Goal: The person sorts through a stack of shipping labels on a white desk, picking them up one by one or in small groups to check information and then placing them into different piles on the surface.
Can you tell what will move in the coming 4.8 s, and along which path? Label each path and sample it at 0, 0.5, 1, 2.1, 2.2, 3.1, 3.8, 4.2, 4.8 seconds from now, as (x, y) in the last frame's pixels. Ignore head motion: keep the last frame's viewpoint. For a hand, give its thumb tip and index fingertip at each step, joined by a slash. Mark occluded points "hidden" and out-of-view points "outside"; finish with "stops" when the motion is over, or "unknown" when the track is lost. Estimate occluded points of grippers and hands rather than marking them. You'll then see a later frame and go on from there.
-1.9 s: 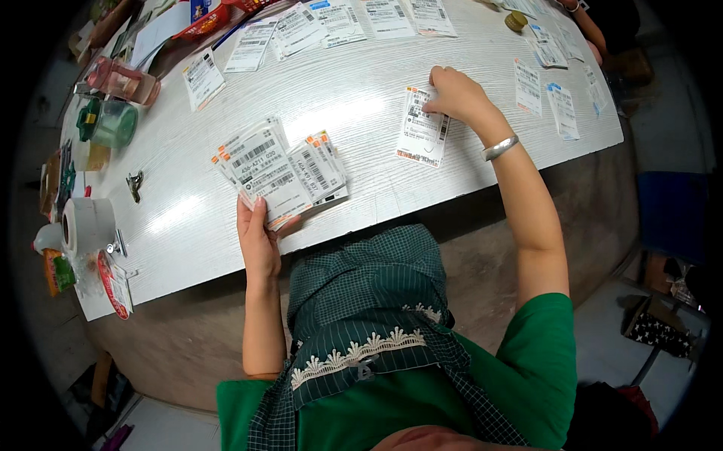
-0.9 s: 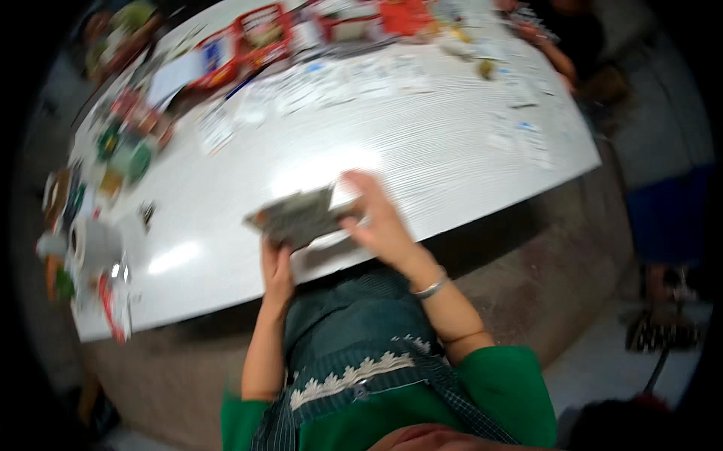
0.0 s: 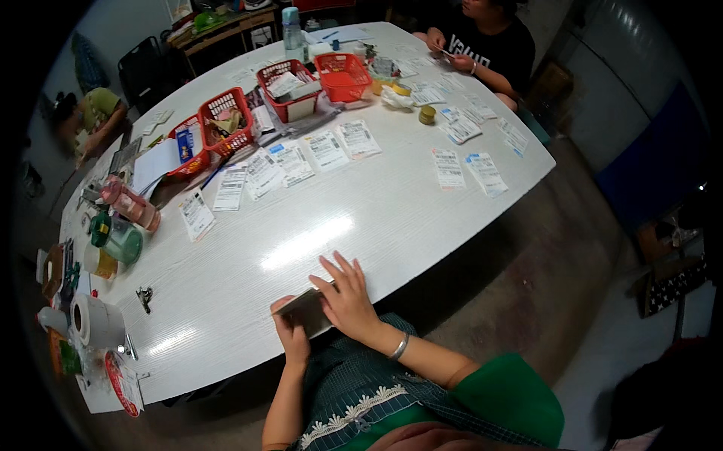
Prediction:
first stack of shipping labels: (305, 310) (310, 314) (310, 296) (298, 303) (296, 303) (158, 335) (154, 344) stops
second stack of shipping labels: (197, 214) (197, 214) (197, 214) (197, 214) (197, 214) (197, 214) (197, 214) (205, 217) (210, 243)
left hand: (296, 311)/(291, 302) (298, 316)/(296, 299) (302, 309)/(296, 293) (285, 318)/(279, 299) (282, 318)/(276, 298) (156, 349)/(152, 347) (178, 239)/(169, 226) (195, 211)/(187, 198) (198, 237)/(192, 219)
right hand: (325, 301)/(313, 277) (326, 293)/(319, 284) (318, 299)/(289, 286) (312, 301)/(308, 284) (310, 301)/(306, 284) (326, 276)/(320, 257) (358, 280)/(351, 268) (357, 285)/(350, 274) (348, 280)/(341, 268)

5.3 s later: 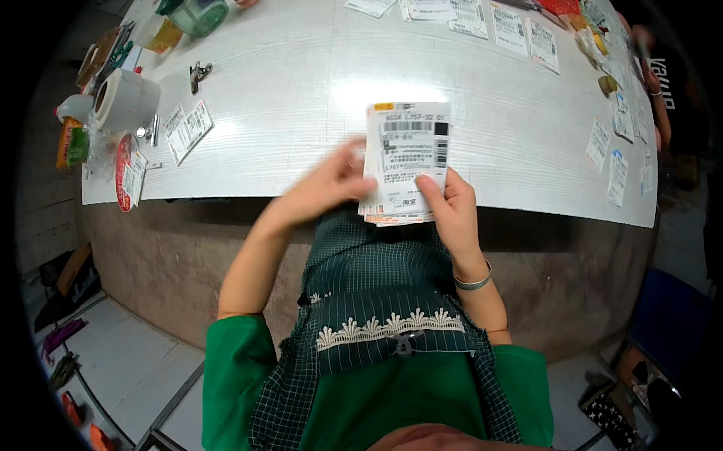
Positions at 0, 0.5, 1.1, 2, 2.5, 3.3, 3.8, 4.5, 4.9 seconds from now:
second stack of shipping labels: (407, 161) (419, 167) (401, 161) (381, 145) (358, 139) (399, 135) (347, 141) (264, 161) (238, 173)
shipping label with yellow logo: (415, 158) (435, 166) (448, 165) (485, 141) stops
shipping label with yellow logo: hidden hidden hidden (436, 152) (453, 143) (453, 143) hidden hidden hidden
shipping label with orange logo: hidden hidden hidden (386, 146) (401, 145) (489, 150) (474, 152) stops
shipping label with orange logo: hidden hidden hidden hidden hidden (405, 138) (399, 148) (336, 131) (336, 131)
shipping label with orange logo: hidden hidden hidden hidden hidden hidden (340, 144) (291, 128) (270, 141)
left hand: (381, 178)/(380, 143) (409, 206)/(416, 194) (412, 202)/(416, 189) (405, 188)/(406, 173) (386, 181)/(390, 168) (411, 182)/(414, 168) (362, 180)/(372, 169) (290, 191)/(293, 176) (266, 194)/(271, 181)
right hand: (417, 177)/(411, 169) (446, 200)/(452, 205) (449, 199)/(454, 207) (449, 183)/(460, 193) (426, 174)/(432, 176) (504, 170)/(511, 183) (421, 161)/(434, 177) (337, 142)/(355, 147) (294, 162)/(318, 166)

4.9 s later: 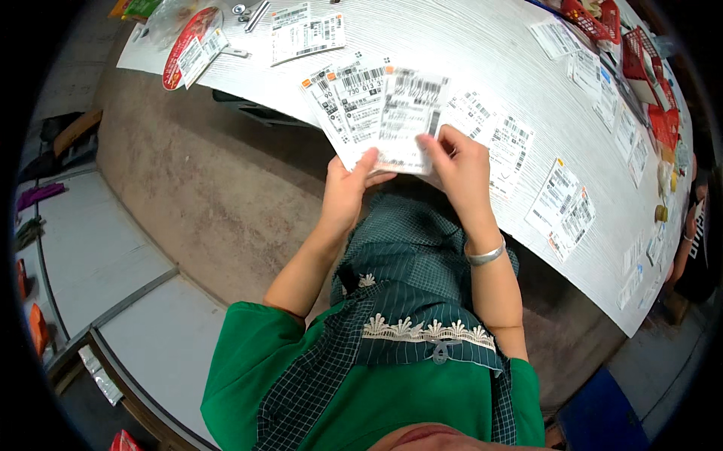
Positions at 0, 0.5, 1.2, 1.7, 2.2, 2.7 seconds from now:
second stack of shipping labels: (348, 110) (327, 83) (358, 94) (341, 106) (319, 63) (324, 93)
shipping label with orange logo: (409, 120) (416, 96) (416, 103) stops
shipping label with orange logo: (363, 110) (335, 84) (371, 93) (462, 136) (536, 158) (448, 125)
left hand: (372, 149)/(378, 137) (351, 116)/(359, 106) (373, 128)/(380, 117) (360, 141)/(365, 127) (337, 87)/(354, 73) (344, 104)/(352, 87)
right hand: (423, 136)/(438, 151) (422, 116)/(435, 129) (431, 168)/(435, 139) (466, 172)/(467, 187) (533, 185)/(526, 201) (456, 153)/(460, 171)

